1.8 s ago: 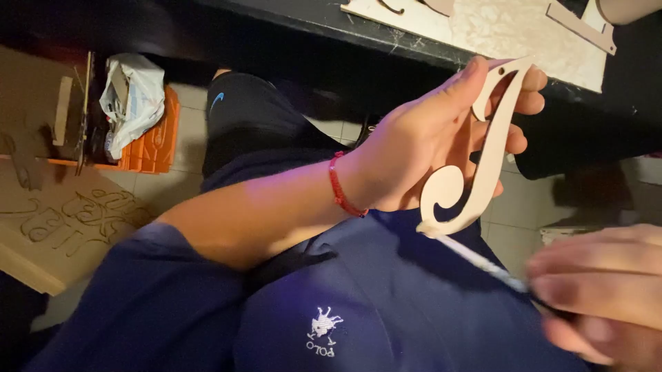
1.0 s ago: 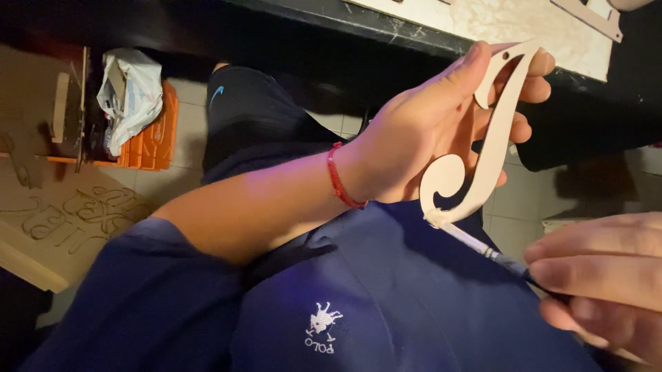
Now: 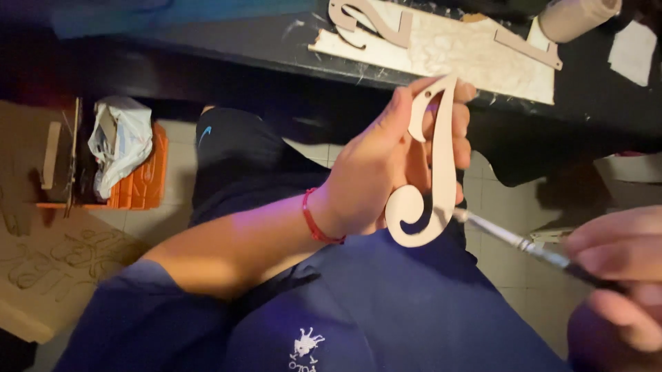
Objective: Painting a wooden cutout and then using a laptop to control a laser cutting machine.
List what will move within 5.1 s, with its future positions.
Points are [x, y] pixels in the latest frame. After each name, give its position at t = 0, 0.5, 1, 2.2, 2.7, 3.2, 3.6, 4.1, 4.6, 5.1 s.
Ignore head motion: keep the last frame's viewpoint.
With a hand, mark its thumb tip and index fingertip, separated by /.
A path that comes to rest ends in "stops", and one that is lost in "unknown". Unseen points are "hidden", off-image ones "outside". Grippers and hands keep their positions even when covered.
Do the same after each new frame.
wooden script letter cutout: [443, 167] [449, 191] [449, 192] [469, 214] [461, 197] [458, 200] [457, 203] [448, 195] [460, 181] [463, 181]
black-handled paintbrush: [567, 266] [569, 182] [644, 134] [622, 127] [620, 220] [624, 239] outside [599, 191] [605, 195] [607, 205]
left hand: [406, 88]/[472, 91] [443, 116]/[484, 81] [448, 113]/[486, 64] [478, 157]/[504, 67] [473, 137]/[481, 49] [467, 124]/[482, 60] [467, 126]/[494, 72] [450, 150]/[483, 73] [462, 144]/[470, 69] [464, 150]/[468, 68]
right hand: [600, 297]/[590, 261] [609, 200]/[634, 200] outside outside outside/[649, 275] outside/[645, 228] outside [648, 228]/outside [653, 248]/[622, 210] [656, 239]/[611, 225]

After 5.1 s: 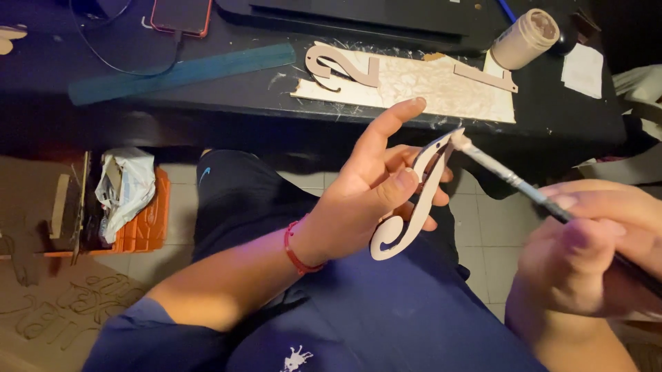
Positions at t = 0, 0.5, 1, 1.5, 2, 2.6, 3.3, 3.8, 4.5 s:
black-handled paintbrush: [553, 209] [559, 205] [577, 222] [514, 240] [523, 203] [477, 223] [532, 197] [519, 207] [564, 230]
left hand: [416, 173]/[418, 105] [414, 173]/[426, 109] [413, 188]/[428, 115] [419, 203]/[431, 119] [421, 204]/[434, 120] [419, 200]/[428, 114] [421, 197]/[432, 113] stops
right hand: [593, 234]/[562, 227] [593, 234]/[618, 231] [624, 277]/[637, 248] [560, 259]/[549, 263] [557, 212]/[573, 207] [489, 277]/[509, 258] [546, 222]/[570, 224] [555, 247]/[583, 233] [591, 243]/[565, 214]

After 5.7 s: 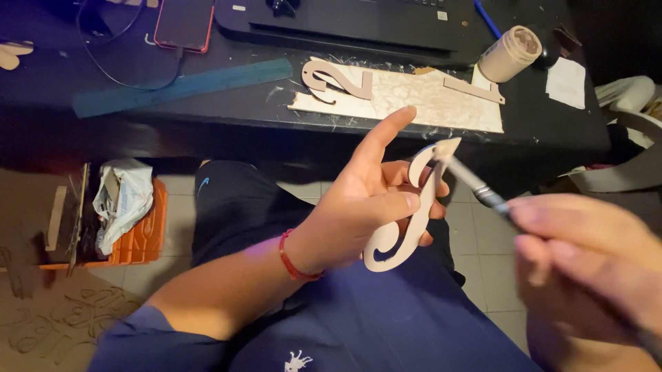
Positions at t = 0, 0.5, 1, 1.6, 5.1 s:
wooden script letter cutout: [422, 209] [419, 211] [420, 212] [420, 214] [425, 95]
black-handled paintbrush: [509, 212] [488, 231] [494, 238] [592, 201] [518, 182]
wooden number 2 cutout: [337, 80] [337, 80] [337, 80] [337, 80] [369, 81]
left hand: [415, 199]/[410, 111] [416, 200]/[410, 113] [417, 202]/[413, 113] [412, 208]/[411, 113] [329, 70]/[354, 73]
right hand: [530, 242]/[556, 252] [517, 245]/[522, 251] [523, 248]/[524, 253] [649, 210]/[600, 198] [527, 213]/[516, 215]

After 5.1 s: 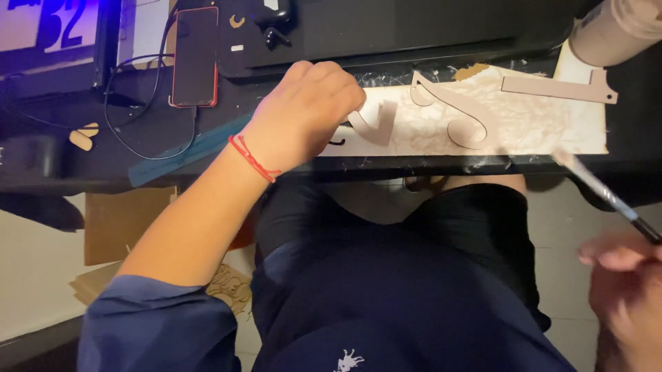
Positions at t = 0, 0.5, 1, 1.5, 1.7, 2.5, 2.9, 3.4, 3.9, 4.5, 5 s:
black-handled paintbrush: [631, 215] [512, 198] [525, 273] [518, 342] [506, 350] [496, 357] outside outside outside outside outside
wooden number 2 cutout: [364, 122] [365, 277] [353, 274] [340, 345] outside outside outside outside outside outside outside
left hand: [318, 112]/[346, 112] [359, 177]/[353, 209] [105, 314]/[127, 299] [304, 340]/[326, 268] outside/[363, 294] outside/[282, 292] outside/[351, 278] outside/[373, 234] outside/[407, 307] outside/[426, 320] outside
right hand: [641, 266]/[621, 265] [469, 222]/[505, 209] [473, 281]/[532, 280] [471, 369]/[526, 370] outside outside outside outside outside outside outside

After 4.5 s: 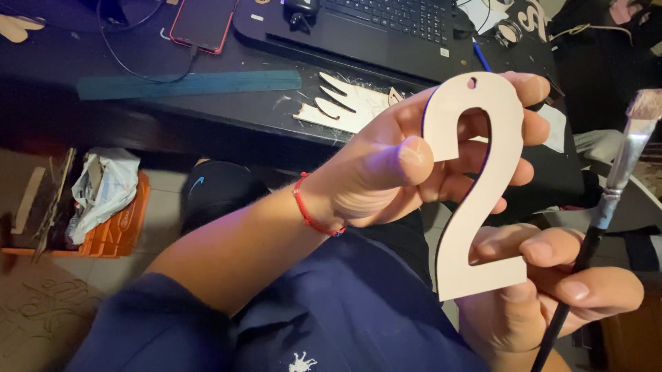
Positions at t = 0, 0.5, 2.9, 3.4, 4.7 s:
black-handled paintbrush: [598, 229] [584, 245] [564, 233] [494, 186] [523, 160]
wooden number 2 cutout: [486, 188] [485, 209] [497, 212] [445, 166] [487, 133]
left hand: [416, 158]/[531, 89] [406, 199]/[542, 111] [497, 166]/[553, 104] [460, 88]/[464, 93] [371, 63]/[443, 13]
right hand: [517, 279]/[561, 292] [502, 292]/[555, 308] [502, 277]/[544, 276] [447, 211]/[475, 214] [482, 181]/[514, 189]

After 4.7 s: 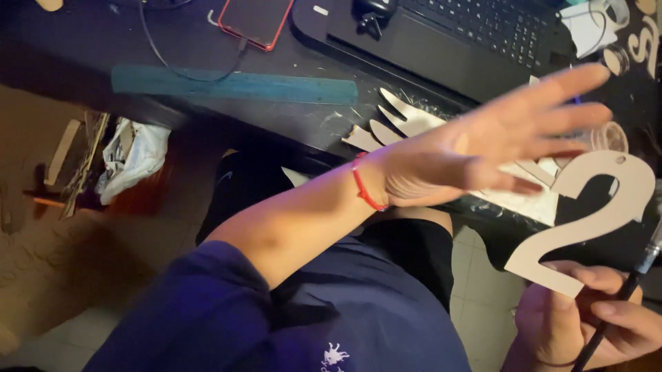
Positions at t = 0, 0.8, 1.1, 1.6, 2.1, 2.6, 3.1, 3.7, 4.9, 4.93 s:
black-handled paintbrush: [631, 281] [478, 175] [470, 176] [475, 148] [615, 176] [550, 226] [579, 205] [586, 212] [563, 199] [562, 199]
wooden number 2 cutout: [584, 222] [430, 142] [428, 144] [415, 138] [402, 145] stops
left hand: [494, 176]/[587, 78] [386, 150]/[360, 179] [407, 166]/[372, 171] [411, 136]/[398, 134] [407, 138]/[395, 140] [404, 135]/[397, 140] [471, 169]/[456, 160] [498, 154]/[489, 153] [481, 149]/[487, 140] [481, 148]/[488, 140]
right hand: [566, 285]/[607, 310] [447, 179]/[457, 187] [447, 181]/[449, 190] [468, 161]/[461, 161] [595, 202]/[566, 184] [562, 245]/[562, 240] [585, 207]/[573, 185] [577, 205]/[572, 191] [573, 206]/[564, 197] [574, 207]/[563, 198]

